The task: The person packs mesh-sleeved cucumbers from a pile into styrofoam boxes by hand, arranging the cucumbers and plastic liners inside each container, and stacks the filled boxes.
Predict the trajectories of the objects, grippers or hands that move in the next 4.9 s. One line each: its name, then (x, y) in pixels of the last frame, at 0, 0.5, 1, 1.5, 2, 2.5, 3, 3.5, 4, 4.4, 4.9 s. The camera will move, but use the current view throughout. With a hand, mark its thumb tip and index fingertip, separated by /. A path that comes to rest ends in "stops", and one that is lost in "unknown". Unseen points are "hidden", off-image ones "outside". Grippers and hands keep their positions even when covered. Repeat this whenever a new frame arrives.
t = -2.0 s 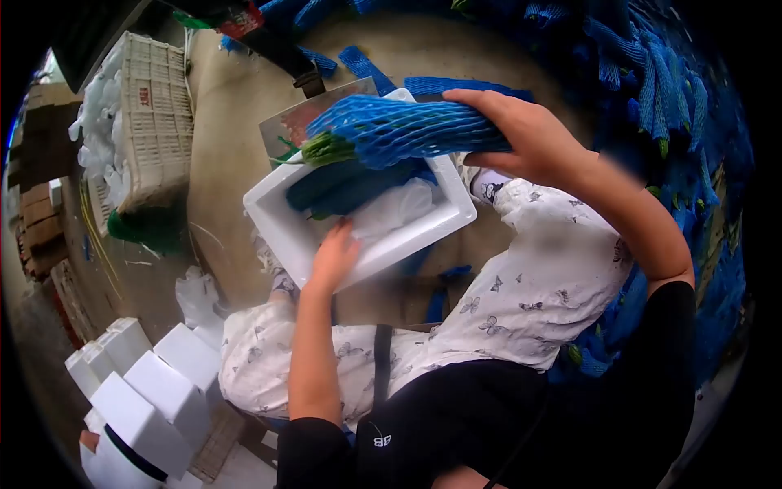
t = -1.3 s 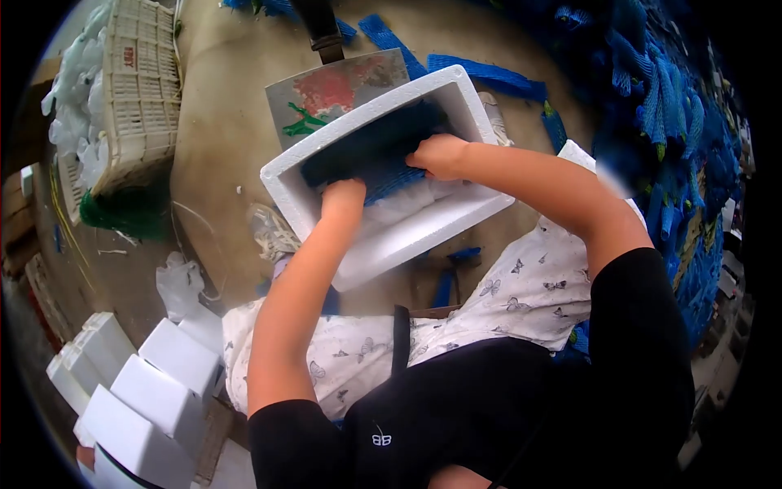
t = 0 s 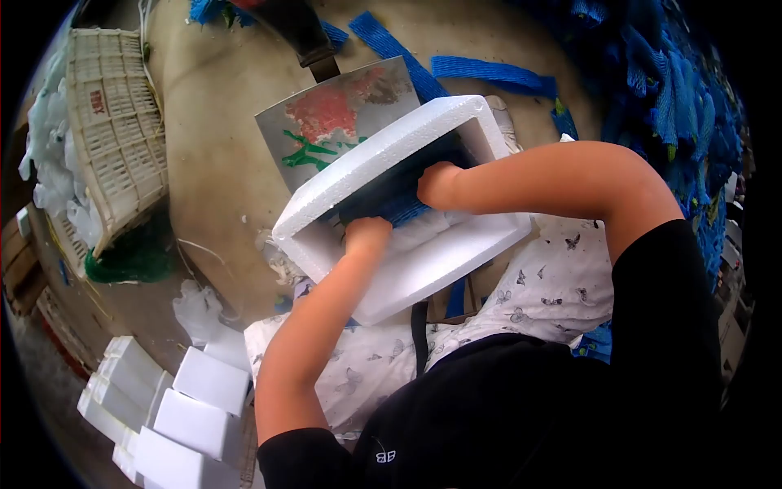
white styrofoam box: (401, 208) (399, 207) (387, 206) (424, 204) (420, 197) (424, 197) (409, 203) (391, 208) (410, 201) (407, 231) (407, 231)
cucumber in blue mesh sleeve: (398, 205) (403, 205) hidden hidden hidden hidden hidden hidden hidden hidden (405, 246)
cucumber in blue mesh sleeve: hidden hidden hidden hidden hidden hidden hidden hidden (574, 126) (401, 221) (402, 144)
blue-sleeved cucumber with long green tip: hidden hidden hidden hidden hidden (609, 118) (599, 145) (602, 146) (613, 195) (474, 323) (446, 271)
left hand: (374, 236)/(375, 236) (379, 233)/(379, 233) (370, 231)/(365, 227) (451, 210)/(445, 176) (443, 211)/(439, 176) (452, 206)/(443, 175) (439, 196)/(435, 169) (424, 200)/(414, 177) (457, 183)/(456, 165) (438, 282)/(425, 230) (383, 206)/(386, 167)
right hand: (439, 202)/(436, 195) (432, 200)/(430, 198) (408, 200)/(402, 195) (638, 115)/(644, 108) (600, 139)/(613, 140) (598, 132)/(612, 130) (594, 146)/(607, 144) (599, 138)/(611, 145) (587, 211)/(597, 178) (529, 285)/(496, 267) (448, 262)/(428, 262)

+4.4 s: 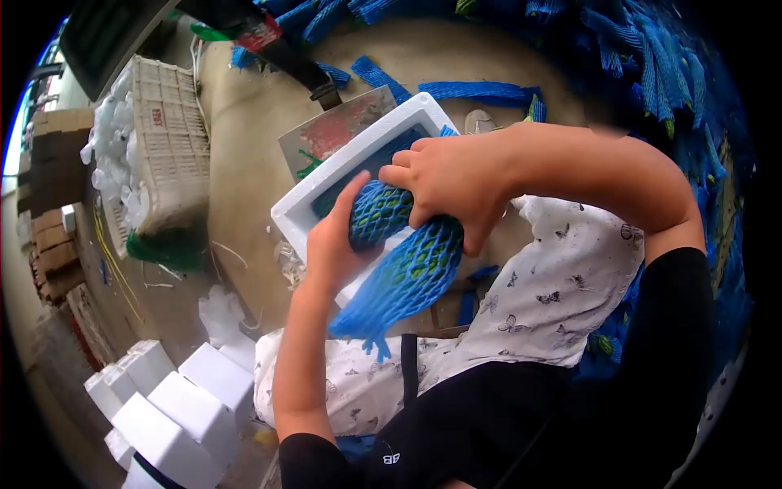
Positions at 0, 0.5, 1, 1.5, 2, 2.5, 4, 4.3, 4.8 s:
white styrofoam box: (360, 189) (360, 189) (360, 189) (360, 189) (390, 186) (389, 182) (423, 199) (436, 184) (428, 193)
cucumber in blue mesh sleeve: (379, 210) (392, 158) (386, 161) (377, 166) (377, 166) (377, 166) hidden hidden hidden
blue-sleeved cucumber with long green tip: (413, 271) (402, 237) (385, 207) (380, 194) (397, 187) (397, 185) hidden hidden hidden
slim cucumber in blue mesh sleeve: (535, 111) (535, 111) (535, 111) (535, 111) (535, 111) (539, 122) (425, 205) stops
cucumber in blue mesh sleeve: hidden hidden hidden hidden hidden hidden (672, 228) (625, 246) (631, 254)
left hand: (383, 236)/(356, 177) (361, 196)/(353, 156) (351, 201)/(348, 165) (332, 229)/(330, 182) (355, 214)/(363, 175) (358, 213)/(373, 179) (392, 233)/(403, 193) (426, 213)/(434, 191) (418, 219)/(438, 196)
right hand: (469, 231)/(429, 214) (404, 231)/(382, 227) (427, 194)/(405, 182) (440, 180)/(426, 164) (454, 119)/(447, 108) (527, 136)/(537, 130) (654, 112)/(656, 97) (626, 237)/(645, 249) (622, 272)/(637, 270)

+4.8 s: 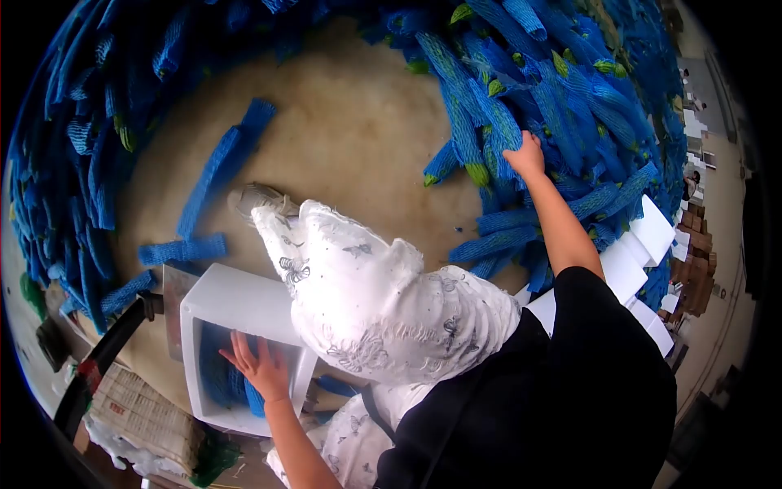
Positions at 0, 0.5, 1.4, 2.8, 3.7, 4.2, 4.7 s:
white styrofoam box: (247, 352) (240, 368) (248, 369) (247, 353) (251, 371) stops
cucumber in blue mesh sleeve: (500, 122) (238, 421) (283, 371) stops
curved cucumber in blue mesh sleeve: hidden hidden hidden hidden outside (252, 410) (229, 393)
left hand: (271, 351)/(260, 332) (261, 390)/(232, 374) (286, 385)/(255, 363) (315, 361)/(296, 341) outside (441, 448)/(437, 456) (249, 400)/(204, 397)
right hand: (504, 153)/(520, 131) (261, 400)/(220, 381) (340, 452)/(310, 467) (440, 173)/(454, 150) outside (269, 384)/(232, 382) (235, 368)/(212, 377)

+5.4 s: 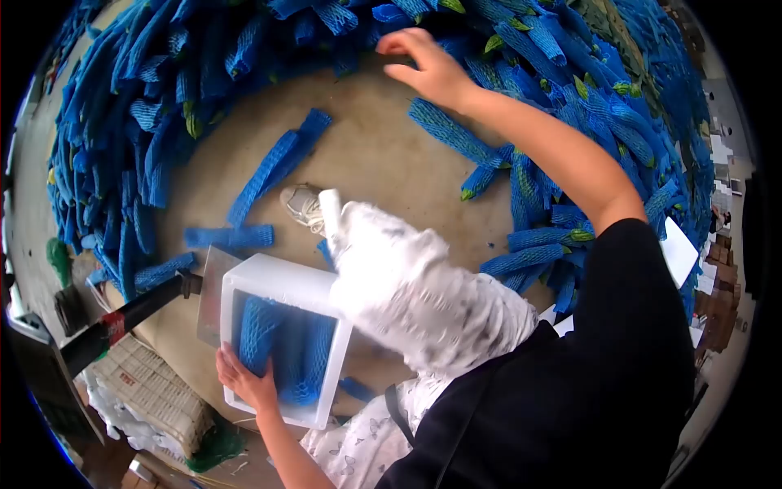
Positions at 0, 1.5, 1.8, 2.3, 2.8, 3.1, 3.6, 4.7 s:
white styrofoam box: (283, 340) (261, 381) (261, 381) (274, 364) (277, 352) stops
long cucumber in blue mesh sleeve: (455, 132) (455, 132) (455, 132) (321, 337) (311, 342) (285, 372) (303, 344) (294, 371)
left hand: (262, 362)/(223, 343) (260, 475)/(240, 479) (255, 466)/(237, 471) (288, 401)/(265, 405) (284, 395)/(271, 392) (277, 399)/(272, 388) (287, 399)/(266, 403) (285, 399)/(262, 403)
right hand: (390, 81)/(380, 59) (311, 388)/(300, 395) (316, 405)/(309, 406) (297, 380)/(274, 379) (318, 387)/(287, 386) (291, 410)/(254, 419) (299, 376)/(282, 388) (305, 388)/(271, 402)

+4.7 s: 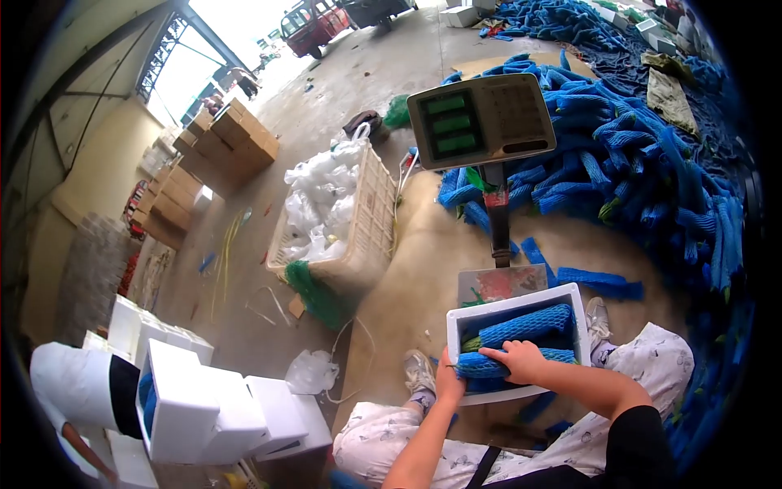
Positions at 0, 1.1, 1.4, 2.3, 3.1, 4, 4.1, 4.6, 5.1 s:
left hand: (464, 365)/(452, 346) (409, 443)/(403, 433) (369, 424)/(365, 420) (386, 415)/(383, 413) unknown
right hand: (503, 377)/(482, 352) (464, 472)/(450, 465) (475, 484)/(464, 483) (478, 464)/(476, 462) unknown

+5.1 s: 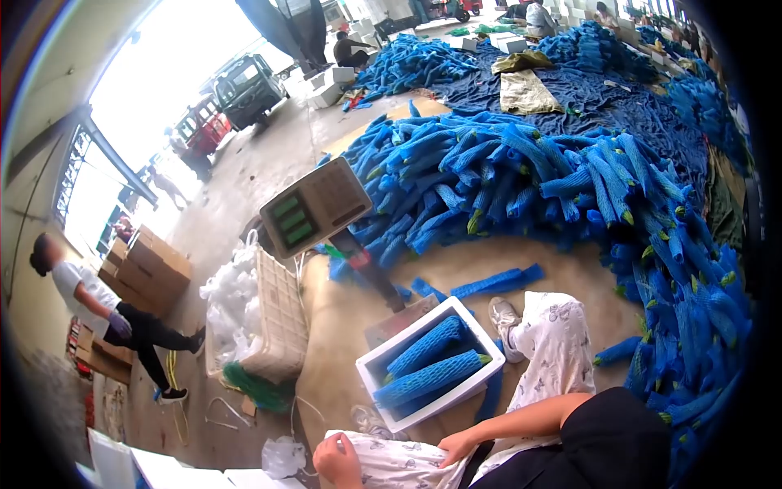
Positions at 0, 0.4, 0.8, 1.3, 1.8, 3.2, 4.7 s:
left hand: (345, 437)/(342, 438) (347, 436)/(344, 436) (350, 435)/(346, 435) (351, 435)/(345, 434) (349, 435)/(344, 435) (343, 439)/(336, 437) (340, 471)/(339, 475)
right hand: (442, 467)/(440, 460) (443, 472)/(441, 460) (440, 470)/(436, 463) (428, 457)/(424, 446) (456, 478)/(449, 480) (439, 461)/(435, 456) (444, 478)/(439, 473)

